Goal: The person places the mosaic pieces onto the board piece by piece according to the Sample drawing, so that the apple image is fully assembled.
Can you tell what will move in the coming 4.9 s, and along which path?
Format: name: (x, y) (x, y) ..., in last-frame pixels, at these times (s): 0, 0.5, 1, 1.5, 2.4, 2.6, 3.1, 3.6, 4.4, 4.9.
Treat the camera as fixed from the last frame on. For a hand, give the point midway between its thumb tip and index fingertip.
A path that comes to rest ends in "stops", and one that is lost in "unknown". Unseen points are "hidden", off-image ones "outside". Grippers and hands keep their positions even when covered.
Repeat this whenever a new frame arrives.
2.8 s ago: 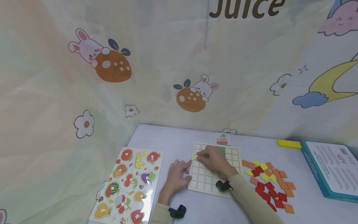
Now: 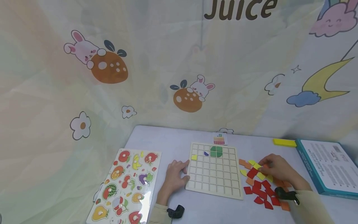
yellow square mosaic tile: (257, 166) (256, 166) (246, 151) (218, 152) (200, 158) stops
right hand: (262, 168) (260, 164) (247, 152) (221, 154) (202, 159) (202, 159) (203, 159) (234, 155) (255, 164) (253, 159)

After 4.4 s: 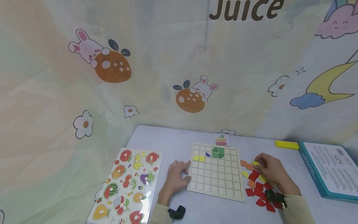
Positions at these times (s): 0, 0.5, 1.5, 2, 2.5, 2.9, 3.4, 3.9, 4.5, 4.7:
yellow square mosaic tile: (256, 163) (254, 159) (215, 156) (210, 159) stops
right hand: (257, 165) (255, 160) (217, 158) (212, 160) (210, 161) (210, 162) (210, 162) (226, 159) (248, 175) (248, 177)

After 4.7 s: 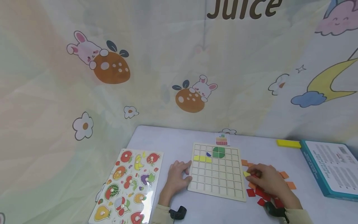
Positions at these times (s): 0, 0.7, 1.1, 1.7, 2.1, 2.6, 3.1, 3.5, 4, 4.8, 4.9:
yellow square mosaic tile: (247, 174) (246, 166) (240, 166) (228, 158) (216, 160) stops
right hand: (249, 177) (245, 166) (241, 168) (229, 160) (219, 161) (218, 162) (218, 162) (220, 161) (225, 161) (263, 177) (263, 178)

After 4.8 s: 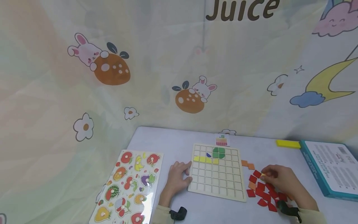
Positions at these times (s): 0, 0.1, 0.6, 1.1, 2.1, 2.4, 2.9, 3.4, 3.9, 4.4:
yellow square mosaic tile: (263, 175) (263, 175) (259, 171) (241, 164) (222, 161) stops
right hand: (263, 177) (263, 178) (259, 172) (243, 165) (225, 163) (226, 163) (230, 163) (270, 175) (274, 182) (273, 180)

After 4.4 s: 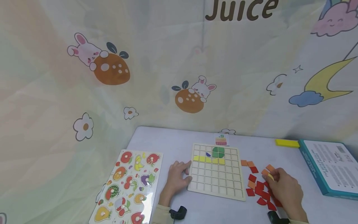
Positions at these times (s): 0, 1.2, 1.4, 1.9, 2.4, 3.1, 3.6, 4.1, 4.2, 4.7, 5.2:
yellow square mosaic tile: (271, 177) (237, 159) (231, 160) (229, 161) stops
orange square mosaic tile: (244, 163) (244, 163) (244, 163) (244, 163) (244, 163) (244, 163) (244, 163) (245, 163) (246, 164) (248, 164) (236, 165)
right hand: (272, 179) (238, 160) (233, 161) (230, 163) (230, 164) (244, 160) (253, 164) (248, 166) (249, 167) (251, 166) (239, 166)

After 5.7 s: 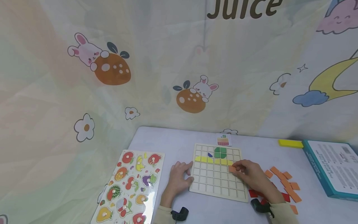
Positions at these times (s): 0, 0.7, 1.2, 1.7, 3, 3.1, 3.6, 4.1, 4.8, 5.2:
orange square mosaic tile: (268, 174) (268, 174) (268, 174) (268, 174) (268, 176) (268, 175) (267, 172) (255, 168) (233, 177) (232, 177)
right hand: (235, 171) (235, 171) (235, 172) (235, 172) (271, 177) (272, 177) (271, 174) (256, 170) (236, 179) (235, 178)

